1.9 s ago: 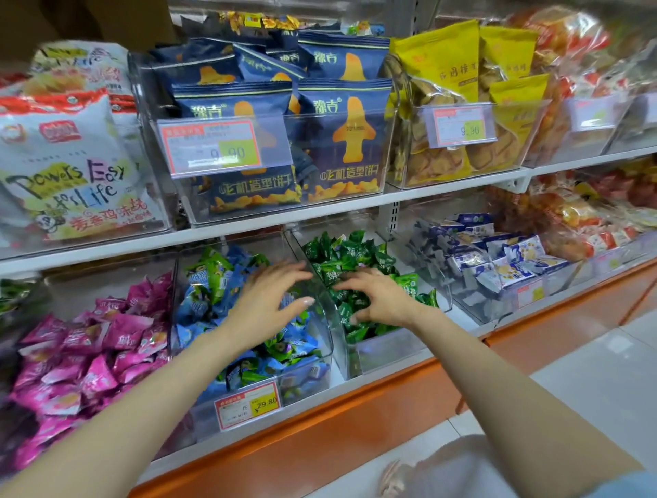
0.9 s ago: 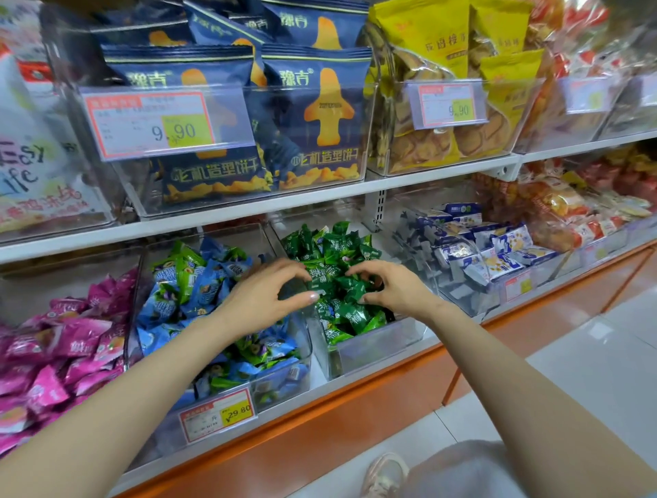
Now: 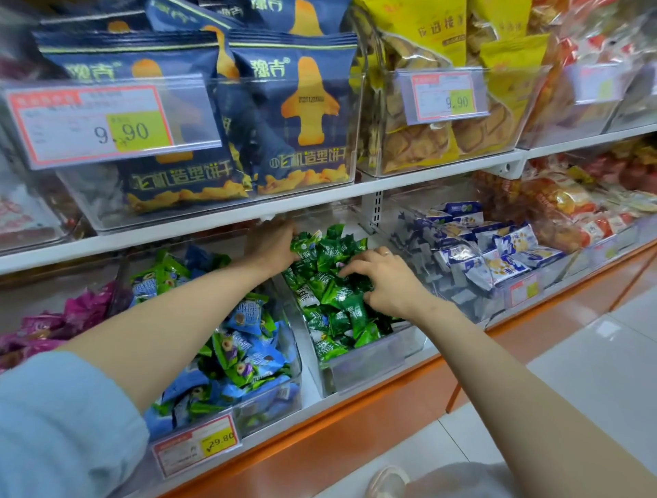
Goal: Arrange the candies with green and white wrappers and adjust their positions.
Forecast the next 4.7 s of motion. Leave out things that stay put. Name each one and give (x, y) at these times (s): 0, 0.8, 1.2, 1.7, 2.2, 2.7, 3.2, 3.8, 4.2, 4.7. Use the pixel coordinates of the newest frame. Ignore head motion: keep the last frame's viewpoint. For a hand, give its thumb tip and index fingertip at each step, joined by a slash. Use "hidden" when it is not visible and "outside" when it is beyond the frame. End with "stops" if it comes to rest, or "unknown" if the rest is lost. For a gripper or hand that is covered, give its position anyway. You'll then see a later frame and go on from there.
white and green wrapped candy: hidden (318, 270) (306, 249) (296, 244) (314, 253) (284, 239) (285, 241) (284, 241) (284, 242) (265, 275)
white and green wrapped candy: hidden hidden (316, 334) (315, 322) (328, 261) (290, 250) (289, 251) (290, 251) (288, 252) (268, 290)
white and green wrapped candy: hidden hidden hidden hidden hidden (313, 239) (313, 239) (313, 239) (309, 242) (308, 259)
left hand: (301, 251)/(294, 227) (332, 293)/(331, 266) (310, 256)/(300, 238) (305, 252)/(306, 230) (334, 269)/(330, 240) (294, 251)/(288, 225) (294, 253)/(287, 225) (294, 252)/(287, 225) (293, 253)/(286, 224) (285, 292)/(281, 258)
right hand: (366, 290)/(337, 269) (316, 277)/(324, 274) (309, 325)/(304, 311) (313, 315)/(317, 310) (342, 261)/(341, 258) (333, 274)/(323, 241) (355, 289)/(351, 284) (338, 272)/(333, 266) (318, 252)/(309, 237) (316, 251)/(316, 240)

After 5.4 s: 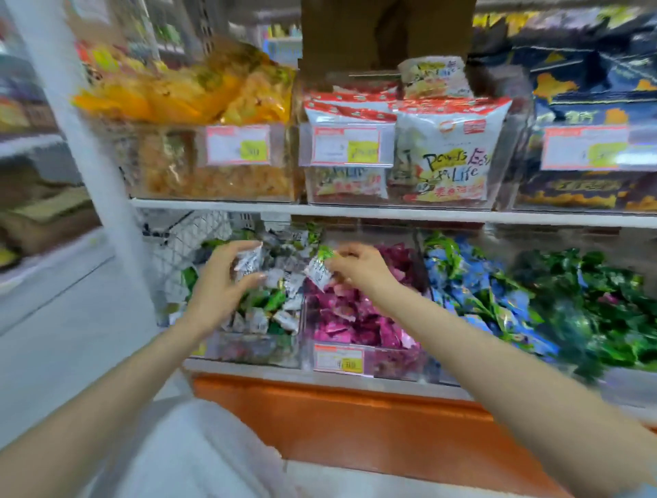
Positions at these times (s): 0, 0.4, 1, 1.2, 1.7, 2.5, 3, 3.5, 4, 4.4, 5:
blue and green wrapped candy: (588, 278) (588, 278) (588, 278) (588, 278) (588, 278) (588, 278) (578, 279) (607, 275) (566, 246) (541, 236) (596, 253)
blue and green wrapped candy: hidden hidden hidden hidden hidden hidden hidden (576, 276) (576, 276) (550, 277) (628, 255)
left hand: (267, 269)/(263, 242) (257, 261)/(239, 240) (267, 264)/(264, 246) (351, 274)/(360, 264) (582, 289)/(579, 276) (569, 281)/(571, 272) (588, 286)/(588, 272) (588, 296)/(580, 301) (579, 254)/(565, 222) (551, 241)/(541, 230) (622, 265)/(605, 246)
right hand: (325, 264)/(332, 256) (257, 257)/(261, 234) (280, 274)/(274, 247) (370, 283)/(361, 255) outside/(649, 287) (613, 274)/(603, 257) (578, 274)/(571, 263) (610, 267)/(603, 260) (601, 261)/(591, 252) (557, 282)/(551, 263) (614, 270)/(621, 255)

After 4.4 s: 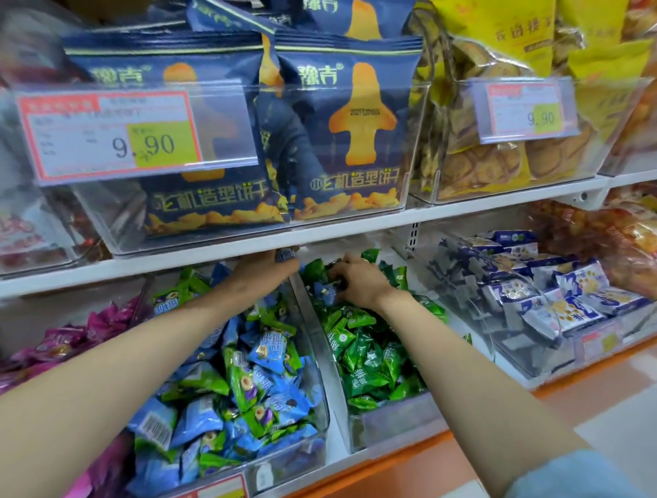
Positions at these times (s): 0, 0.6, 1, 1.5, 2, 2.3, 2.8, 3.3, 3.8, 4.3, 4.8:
blue and green wrapped candy: (287, 253) (340, 263) (343, 256) (341, 249) (247, 289) hidden hidden hidden hidden hidden hidden
blue and green wrapped candy: (325, 293) (362, 260) (362, 263) (362, 260) (275, 303) (248, 317) hidden hidden hidden hidden hidden
pink wrapped candy: (380, 304) (380, 304) (380, 304) (375, 296) (340, 287) (301, 307) (131, 352) (61, 351) hidden hidden hidden
left hand: (300, 256)/(293, 244) (365, 271)/(353, 249) (354, 266)/(348, 251) (348, 255)/(347, 262) (260, 295)/(264, 302) (251, 325)/(258, 286) (151, 371)/(143, 352) (71, 343)/(89, 324) (328, 325)/(322, 291) (328, 327)/(320, 302) (339, 314)/(330, 296)
right hand: (337, 294)/(330, 272) (364, 276)/(367, 257) (389, 268)/(381, 257) (382, 285)/(378, 286) (358, 281)/(361, 276) (322, 305)/(326, 304) (165, 339)/(160, 336) (173, 343)/(164, 342) (349, 331)/(340, 301) (349, 343)/(334, 313) (369, 337)/(364, 296)

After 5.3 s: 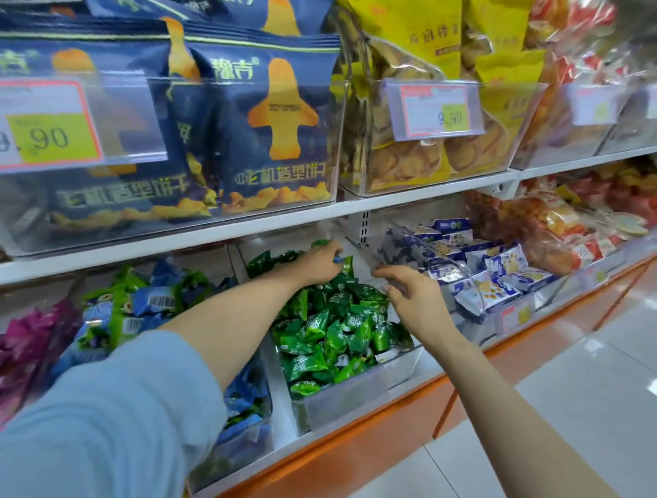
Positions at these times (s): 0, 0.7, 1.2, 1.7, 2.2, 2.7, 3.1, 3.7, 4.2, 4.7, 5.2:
blue and green wrapped candy: (338, 259) (361, 271) (404, 263) (403, 263) (404, 261) (403, 267) (404, 262) (414, 258) (386, 263) (400, 255) (415, 253)
white and green wrapped candy: hidden hidden hidden hidden hidden hidden hidden (377, 312) (376, 288) (398, 274) (409, 273)
left hand: (345, 263)/(338, 249) (359, 254)/(352, 259) (370, 318)/(379, 289) (350, 294)/(357, 287) (369, 322)/(376, 307) (326, 316)/(342, 297) (385, 328)/(396, 297) (375, 314)/(378, 306) (367, 278)/(365, 273) (350, 282)/(349, 248) (387, 357)/(402, 340)
right hand: (387, 287)/(372, 274) (356, 282)/(368, 266) (398, 272)/(416, 279) (397, 270)/(416, 278) (398, 270)/(416, 278) (399, 275)/(417, 283) (400, 271)/(412, 278) (411, 268)/(422, 272) (385, 279)/(389, 255) (385, 278)/(407, 252) (400, 273)/(424, 251)

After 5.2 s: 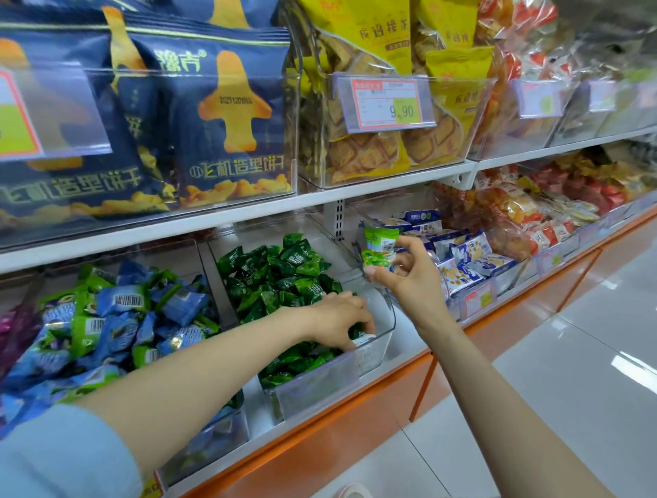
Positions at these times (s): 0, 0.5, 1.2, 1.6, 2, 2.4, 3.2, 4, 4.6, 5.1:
blue and green wrapped candy: (381, 242) (326, 250) (79, 312) (100, 334) hidden hidden hidden hidden hidden hidden
white and green wrapped candy: (377, 262) (334, 279) (62, 351) outside outside outside hidden hidden hidden hidden
white and green wrapped candy: (362, 339) (299, 275) outside outside outside hidden hidden hidden hidden hidden
white and green wrapped candy: (322, 350) (322, 350) (322, 350) (322, 350) (322, 350) hidden hidden (327, 350) (346, 294) (382, 280)
left hand: (359, 344)/(374, 327) (301, 285)/(296, 264) (67, 373)/(15, 331) outside outside outside outside (320, 354)/(326, 328) (337, 288)/(334, 284) (331, 333)/(320, 318)
right hand: (368, 262)/(390, 240) (320, 281)/(326, 253) (79, 321)/(99, 320) (79, 343)/(113, 315) outside outside (21, 349)/outside (376, 280)/(368, 278) (330, 307)/(335, 284) (363, 288)/(374, 276)

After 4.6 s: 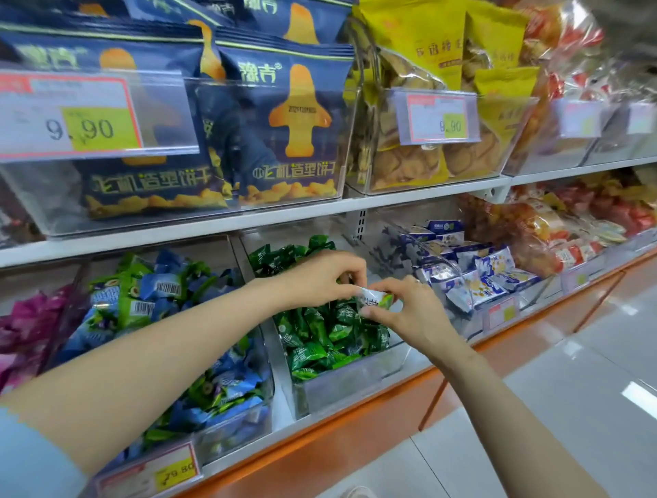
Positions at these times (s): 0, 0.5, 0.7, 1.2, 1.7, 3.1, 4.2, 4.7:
white and green wrapped candy: (374, 298) (410, 286) (411, 286) (407, 289) (388, 295) (422, 291) (413, 295) (409, 293)
blue and green wrapped candy: hidden hidden hidden hidden (378, 271) (421, 271) (412, 274) (406, 272)
left hand: (366, 291)/(363, 287) (355, 334)/(343, 319) (364, 335)/(376, 319) (364, 321)/(365, 322) (368, 260)/(368, 260) (368, 343)/(386, 318) (341, 356)/(363, 341) (353, 345)/(358, 333)
right hand: (358, 309)/(363, 287) (391, 293)/(402, 282) (392, 292)/(402, 282) (390, 295)/(397, 279) (378, 306)/(383, 291) (407, 299)/(420, 291) (401, 302)/(413, 290) (396, 302)/(407, 290)

